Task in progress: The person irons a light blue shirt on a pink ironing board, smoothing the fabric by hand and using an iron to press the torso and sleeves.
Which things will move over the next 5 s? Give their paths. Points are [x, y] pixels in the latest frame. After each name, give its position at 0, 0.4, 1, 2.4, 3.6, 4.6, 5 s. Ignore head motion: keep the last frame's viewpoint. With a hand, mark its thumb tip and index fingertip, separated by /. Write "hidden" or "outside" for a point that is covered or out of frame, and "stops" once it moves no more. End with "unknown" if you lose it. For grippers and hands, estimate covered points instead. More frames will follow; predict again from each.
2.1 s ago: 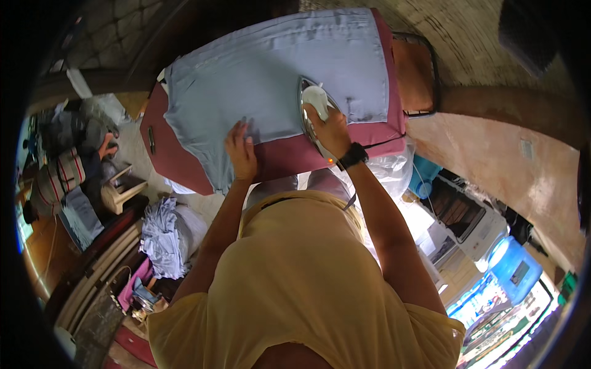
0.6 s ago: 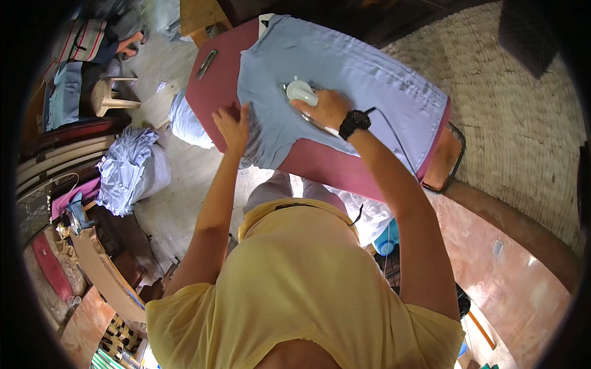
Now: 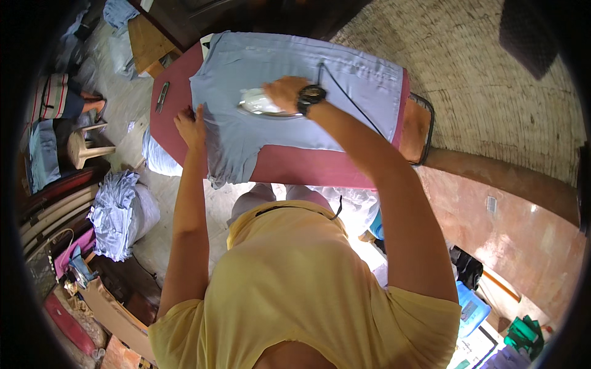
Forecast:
white electric iron: [272, 101] [350, 100] [384, 114] [396, 137] [417, 138] [424, 143] [424, 143]
right hand: [269, 92]/[274, 96] [353, 95]/[355, 96] [384, 105]/[386, 103] [400, 116]/[401, 120] [426, 118]/[422, 126] [376, 144]/[383, 148] [409, 131]/[416, 125]

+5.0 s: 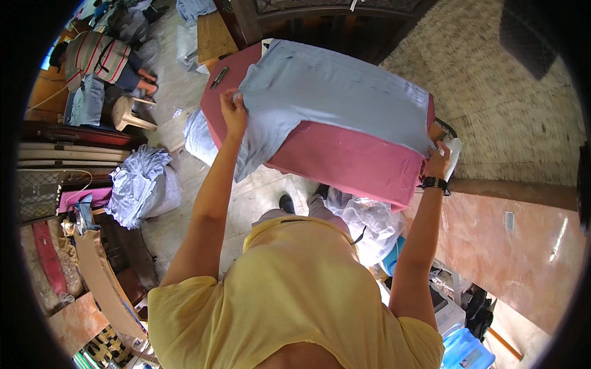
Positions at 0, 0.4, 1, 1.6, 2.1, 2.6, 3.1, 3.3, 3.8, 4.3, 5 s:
light blue shirt: [323, 92] [323, 127] [313, 161] [333, 129] [336, 125] [344, 121] [366, 122] [372, 124] [355, 116] [341, 109] [336, 100]
left hand: [240, 95]/[237, 92] [211, 152]/[214, 148] [223, 225]/[223, 220] [314, 84]/[326, 76] [302, 66]/[297, 64] [338, 59]/[337, 51] [410, 107]/[407, 103] [409, 106]/[406, 103] [347, 77]/[344, 71] [311, 63]/[308, 61] [311, 61]/[311, 59]
right hand: [430, 148]/[437, 144] [432, 212]/[431, 207] [375, 251]/[373, 248] [403, 119]/[413, 113] [404, 115]/[407, 115] [416, 137]/[425, 136] [389, 184]/[395, 186] [396, 184]/[403, 185] [389, 120]/[398, 110] [387, 102]/[392, 94] [367, 87]/[373, 87]

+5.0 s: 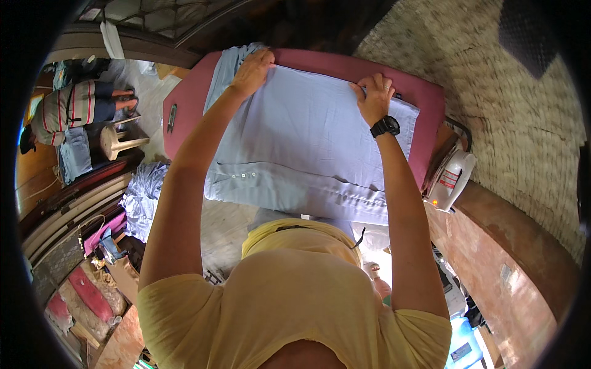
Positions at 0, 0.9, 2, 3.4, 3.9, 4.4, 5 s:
white electric iron: [450, 179] [450, 179] [406, 155] [365, 104] [350, 93] [317, 85] [310, 85]
light blue shirt: [303, 140] [351, 160] [351, 160] [281, 157] [274, 150] [280, 147] [281, 147]
left hand: [271, 65]/[271, 62] [381, 128]/[393, 122] [400, 90]/[415, 89] [290, 73]/[288, 66] [285, 70]/[276, 62] [270, 69]/[266, 60] [267, 66]/[266, 58]
right hand: [353, 84]/[360, 84] [387, 160]/[395, 151] [403, 144]/[414, 157] [344, 100]/[367, 95] [328, 89]/[353, 85] [296, 85]/[322, 74] [288, 84]/[315, 74]

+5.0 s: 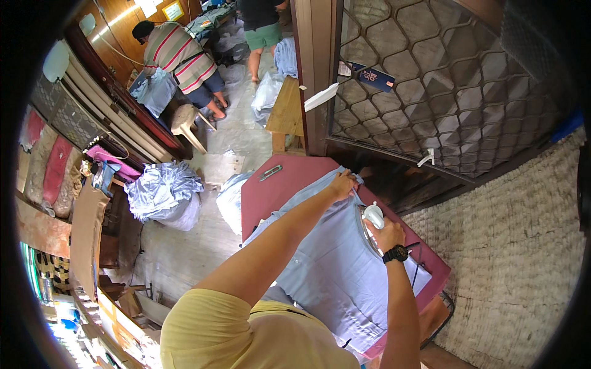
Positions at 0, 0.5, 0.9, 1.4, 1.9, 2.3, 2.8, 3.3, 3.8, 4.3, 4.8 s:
white electric iron: [376, 232] [376, 234] [378, 237] [381, 249] [376, 234] [363, 247] [339, 234] [326, 216] [312, 208] [316, 213] [306, 200]
light blue shirt: [337, 258] [336, 258] [338, 258] [338, 255] [334, 256] [327, 256] [327, 258] [325, 254] [318, 254] [323, 257] [315, 252]
left hand: [351, 196]/[354, 190] [353, 196]/[356, 191] [353, 196]/[356, 191] [340, 185]/[348, 177] [330, 175]/[334, 166] [309, 190]/[305, 181] [307, 179]/[302, 172] [300, 183]/[301, 176] [270, 201]/[273, 195] [287, 187]/[283, 183] [270, 195]/[269, 190]
right hand: [366, 223]/[383, 226] [367, 225]/[384, 229] [368, 228]/[385, 232] [371, 242]/[384, 241] [365, 223]/[378, 228] [349, 247]/[362, 234] [327, 235]/[344, 228] [310, 213]/[331, 212] [296, 203]/[317, 202] [300, 209]/[320, 209] [292, 194]/[312, 196]

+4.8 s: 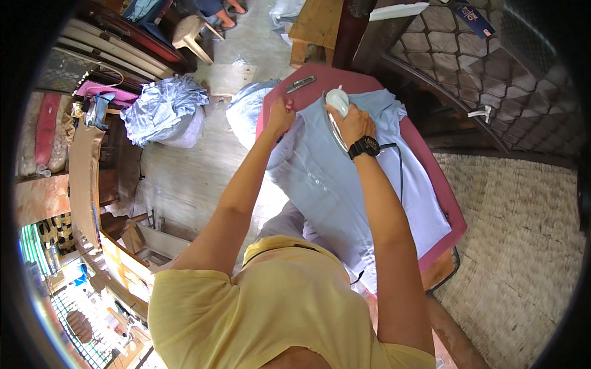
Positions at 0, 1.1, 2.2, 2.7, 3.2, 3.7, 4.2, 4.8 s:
white electric iron: [344, 120] [336, 123] [335, 140] [324, 133] [319, 132] [334, 160] [337, 162] [345, 164]
left hand: [294, 109]/[293, 103] [299, 111]/[288, 108] [296, 109]/[293, 111] [288, 100]/[290, 106] [287, 98]/[288, 107] [297, 109]/[289, 111] [296, 107]/[288, 112] [303, 113]/[293, 111]
right hand: [329, 111]/[349, 116] [322, 119]/[342, 119] [320, 138]/[342, 133] [307, 130]/[330, 127] [304, 132]/[324, 127] [319, 157]/[338, 151] [320, 163]/[341, 156] [331, 164]/[350, 158]

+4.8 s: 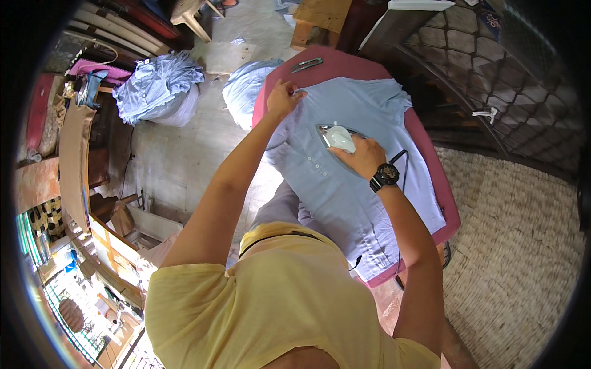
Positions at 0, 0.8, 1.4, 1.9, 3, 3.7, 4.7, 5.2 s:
white electric iron: [347, 149] [350, 119] [423, 235] [406, 154] [365, 177] [371, 195] [401, 249] [396, 242]
light blue shirt: [351, 175] [363, 172] [371, 176] [370, 183] [349, 167] [350, 159] [377, 194] [377, 194]
left hand: [305, 94]/[294, 92] [308, 83]/[305, 77] [394, 118]/[398, 114] [395, 100]/[400, 97] [292, 83]/[281, 72] [287, 80]/[277, 67] [424, 182]/[431, 177] [432, 207]/[438, 200]
right hand: [333, 149]/[352, 143] [334, 111]/[351, 112] [426, 224]/[424, 228] [416, 142]/[411, 147] [356, 159]/[359, 161] [372, 178]/[365, 185] [405, 244]/[400, 244] [397, 234]/[393, 238]

